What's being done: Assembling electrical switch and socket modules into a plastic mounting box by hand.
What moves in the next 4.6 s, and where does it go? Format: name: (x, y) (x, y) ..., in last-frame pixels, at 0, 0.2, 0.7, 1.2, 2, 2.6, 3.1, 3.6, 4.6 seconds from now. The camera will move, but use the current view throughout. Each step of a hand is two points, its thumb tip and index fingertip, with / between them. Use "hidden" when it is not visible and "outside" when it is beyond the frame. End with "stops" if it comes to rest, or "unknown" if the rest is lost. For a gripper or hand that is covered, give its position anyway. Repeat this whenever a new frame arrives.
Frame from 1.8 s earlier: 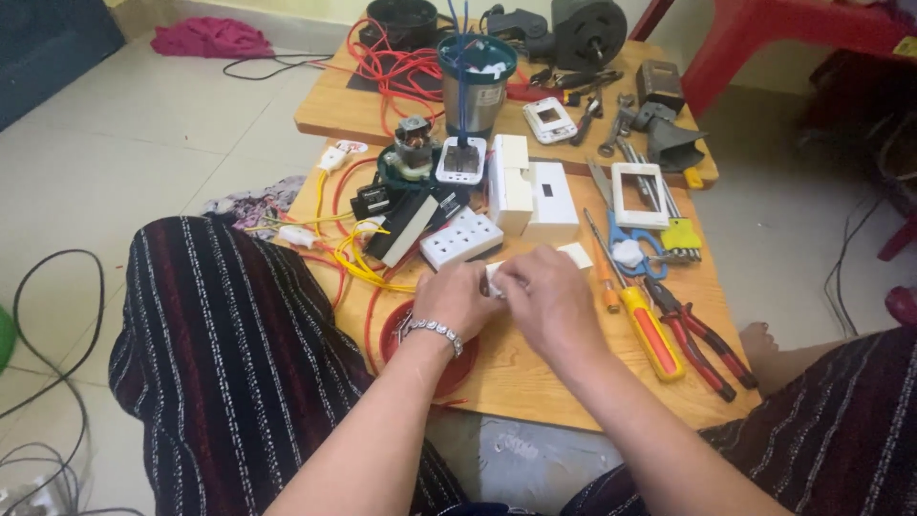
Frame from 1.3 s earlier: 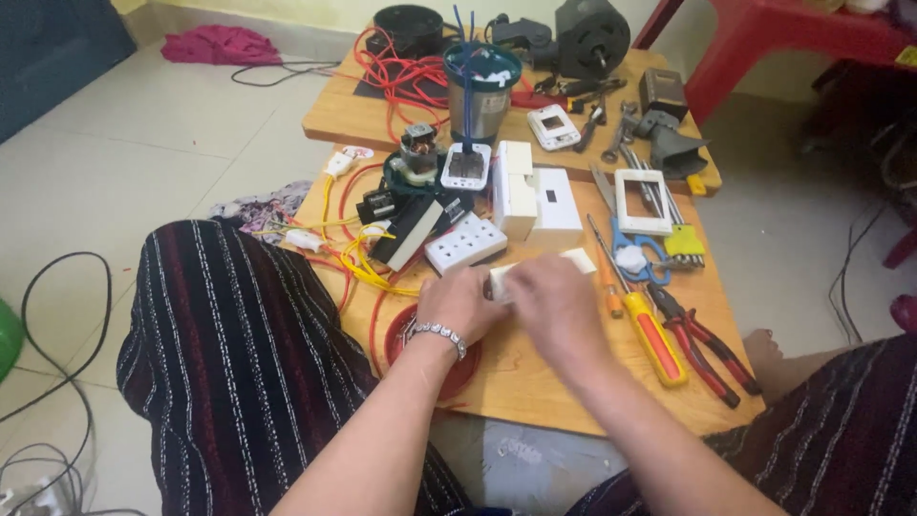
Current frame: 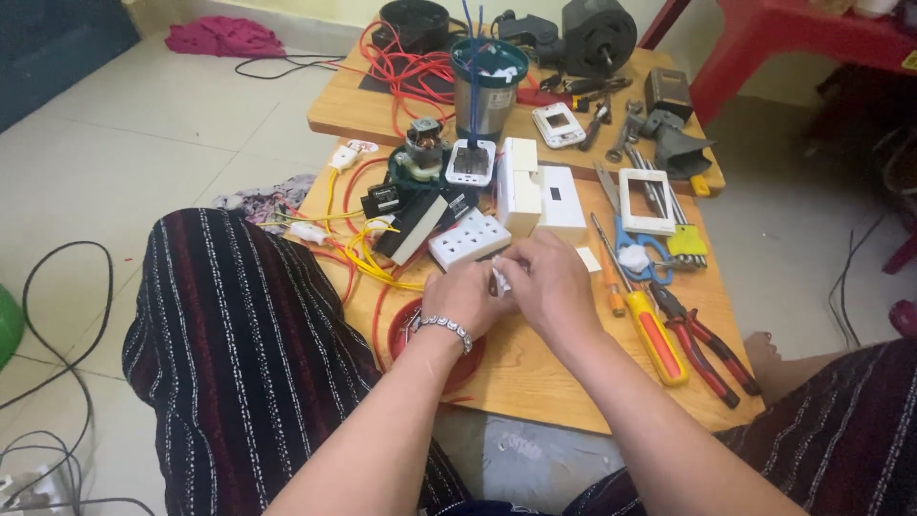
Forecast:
cream plastic mounting box: (552, 269) (553, 269) (536, 276) (548, 276) (553, 283) (548, 295) (567, 294) (566, 291) (565, 282)
small white cleaning wad: (500, 280) (498, 280) (547, 264) (593, 249) (544, 256) (509, 262) (512, 274) (514, 283) (520, 302)
left hand: (507, 283)/(499, 293) (505, 294)/(496, 294) (514, 299)/(498, 291) (522, 304)/(500, 294) (538, 321)/(490, 275) (544, 326)/(505, 275) (549, 332)/(506, 279) (539, 319)/(505, 272) (537, 319)/(508, 266)
right hand: (505, 265)/(506, 270) (504, 276)/(508, 278) (550, 268)/(549, 270) (594, 251)/(597, 255) (502, 275)/(502, 267) (517, 267)/(515, 257) (518, 283)/(519, 273) (514, 269)/(514, 263) (523, 291)/(517, 297)

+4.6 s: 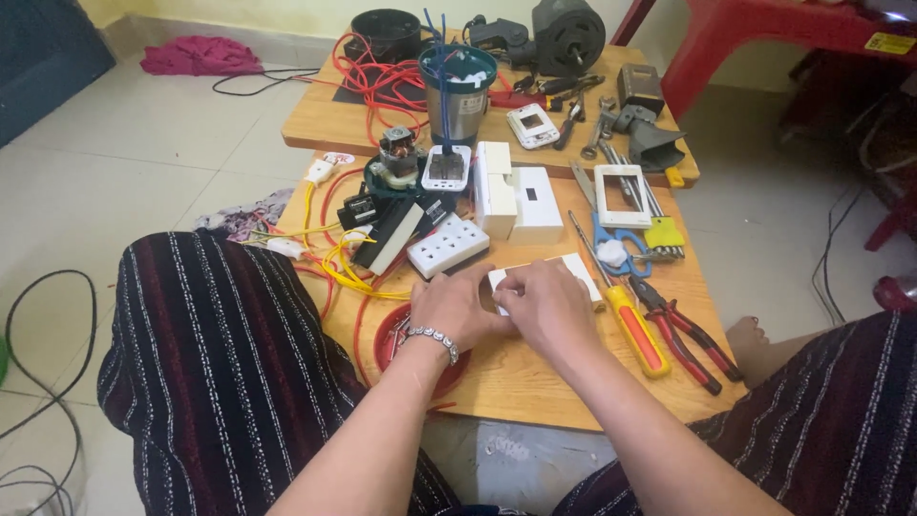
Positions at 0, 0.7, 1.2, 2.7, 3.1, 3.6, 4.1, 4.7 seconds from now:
cream plastic mounting box: (546, 284) (546, 282) (542, 275) (530, 281) (530, 279) (521, 282) (538, 283) (538, 281)
small white cleaning wad: (503, 307) hidden hidden (555, 295) (530, 308) (562, 277) (595, 261) (592, 262)
left hand: (521, 323)/(490, 271) (514, 308)/(492, 284) (510, 307)/(485, 268) (508, 325)/(489, 260) (501, 326)/(487, 261) (507, 322)/(481, 266) (516, 290)/(498, 271) (502, 282)/(519, 253)
right hand: (505, 296)/(501, 302) (501, 299)/(497, 299) (500, 293)/(495, 295) (553, 298)/(555, 294) (519, 310)/(521, 305) (563, 282)/(564, 271) (590, 258)/(589, 251) (575, 259)/(584, 257)

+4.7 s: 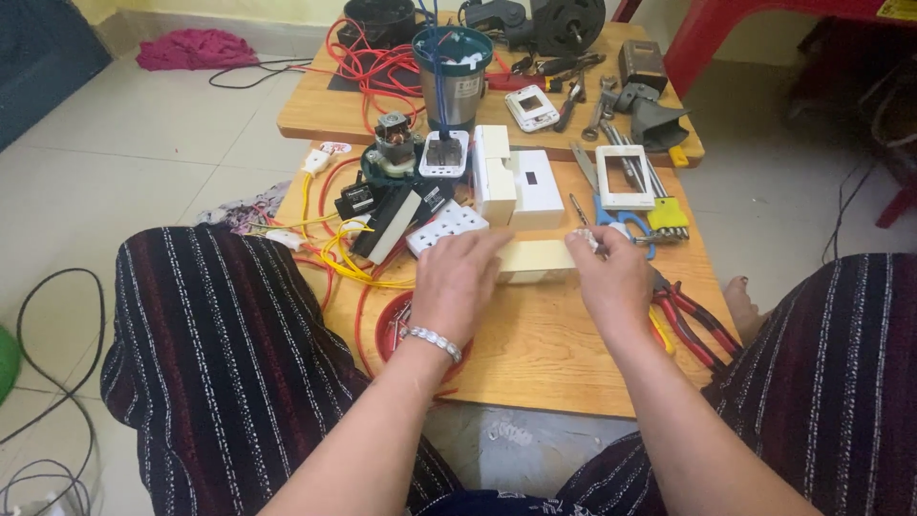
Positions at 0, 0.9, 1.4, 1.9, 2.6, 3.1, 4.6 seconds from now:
cream plastic mounting box: (533, 261) (523, 264) (530, 278) (523, 270) (506, 263) stops
small white cleaning wad: (587, 239) (560, 237) (564, 232) (565, 227) (531, 235) (539, 240) (538, 240)
left hand: (495, 263)/(513, 232) (516, 257)/(494, 225) (537, 263)/(510, 255) (519, 234)/(506, 240) (499, 227)/(482, 218) (509, 231)/(485, 212) (509, 228)/(483, 211)
right hand: (570, 237)/(579, 236) (561, 238)/(558, 232) (554, 238)/(567, 222) (562, 233)/(581, 215) (536, 248)/(542, 240) stops

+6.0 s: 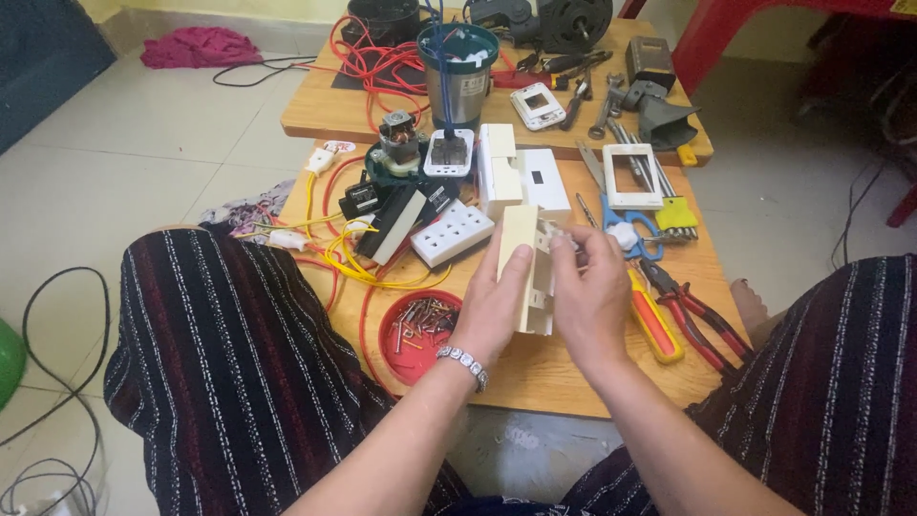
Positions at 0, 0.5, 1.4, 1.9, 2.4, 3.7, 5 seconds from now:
cream plastic mounting box: (524, 268) (522, 270) (510, 266) (512, 269) (519, 266) (484, 243) (468, 238)
small white cleaning wad: (549, 234) (544, 231) (532, 238) (533, 234) (551, 230) (517, 257) (494, 264)
left hand: (525, 242)/(501, 222) (524, 242)/(499, 226) (512, 238)/(486, 221) (516, 240)/(491, 219) (518, 235)/(490, 212) (513, 234)/(457, 205) (477, 217)/(437, 206)
right hand: (561, 240)/(557, 233) (543, 241)/(545, 235) (539, 256)/(538, 247) (537, 251)/(538, 243) (550, 248)/(550, 240) (523, 264)/(525, 253) (486, 268)/(490, 261)

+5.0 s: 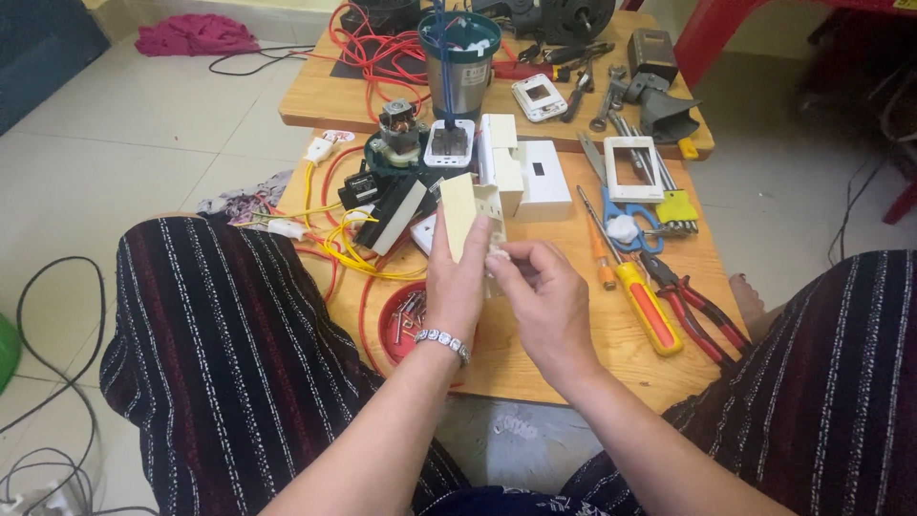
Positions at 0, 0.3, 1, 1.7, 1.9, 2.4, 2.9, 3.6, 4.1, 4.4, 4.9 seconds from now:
cream plastic mounting box: (471, 229) (477, 234) (502, 241) (521, 272) (487, 243) (537, 271) (532, 269) (546, 283) (547, 287) (542, 281) (528, 268)
small white cleaning wad: (497, 255) (511, 252) (513, 253) (537, 234) (493, 260) (555, 225) (594, 226) (563, 226) (567, 230) (585, 225) (570, 226)
left hand: (482, 208)/(440, 197) (475, 207)/(444, 196) (507, 217)/(483, 211) (527, 237)/(515, 235) (467, 215)/(463, 221) (542, 241)/(528, 237) (553, 236)/(508, 226) (580, 263)/(534, 231) (577, 266)/(533, 235) (570, 260)/(524, 235) (527, 251)/(524, 224)
right hand: (490, 260)/(494, 253) (511, 260)/(513, 254) (511, 253)/(507, 241) (535, 238)/(536, 231) (485, 266)/(486, 257) (562, 217)/(555, 214) (609, 211)/(608, 209) (565, 226)/(562, 212) (568, 230)/(561, 219) (608, 210)/(599, 204) (590, 218)/(593, 204)

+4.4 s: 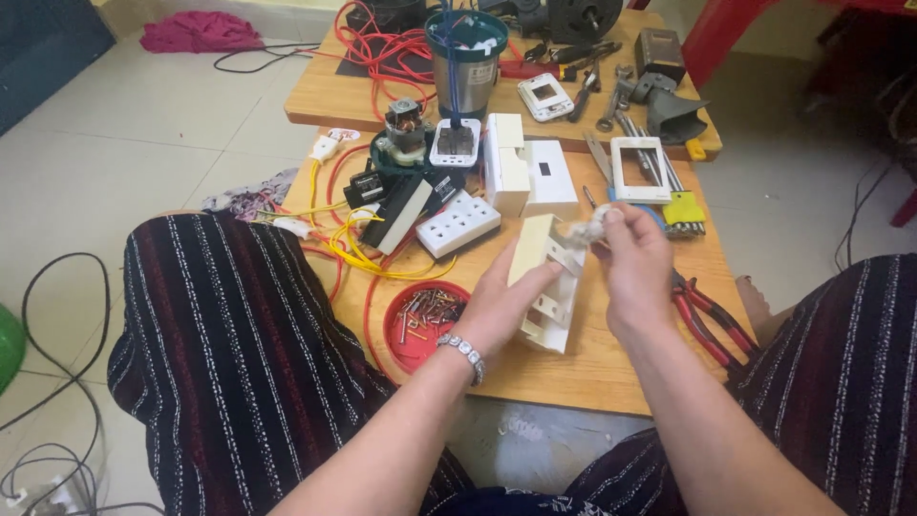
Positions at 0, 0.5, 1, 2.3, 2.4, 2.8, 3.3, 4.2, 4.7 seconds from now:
cream plastic mounting box: (547, 282) (533, 269) (526, 263) (523, 256) (523, 254) (521, 257) (522, 262) (518, 263) (510, 252)
small white cleaning wad: (590, 226) (575, 228) (586, 229) (557, 239) (552, 237) (541, 229) (548, 238) (529, 232) (530, 235)
left hand: (576, 262)/(529, 236) (533, 252)/(530, 225) (547, 238)/(499, 215) (552, 253)/(504, 202) (556, 261)/(507, 203) (552, 240)/(500, 205) (538, 235)/(501, 206) (541, 235)/(500, 213) (533, 232)/(489, 206)
right hand: (614, 212)/(604, 205) (595, 220)/(598, 205) (594, 234)/(594, 214) (560, 238)/(573, 227) (560, 244)/(566, 231) (550, 238)/(549, 224) (557, 238)/(556, 228) (539, 243)/(537, 230) (536, 252)/(540, 238)

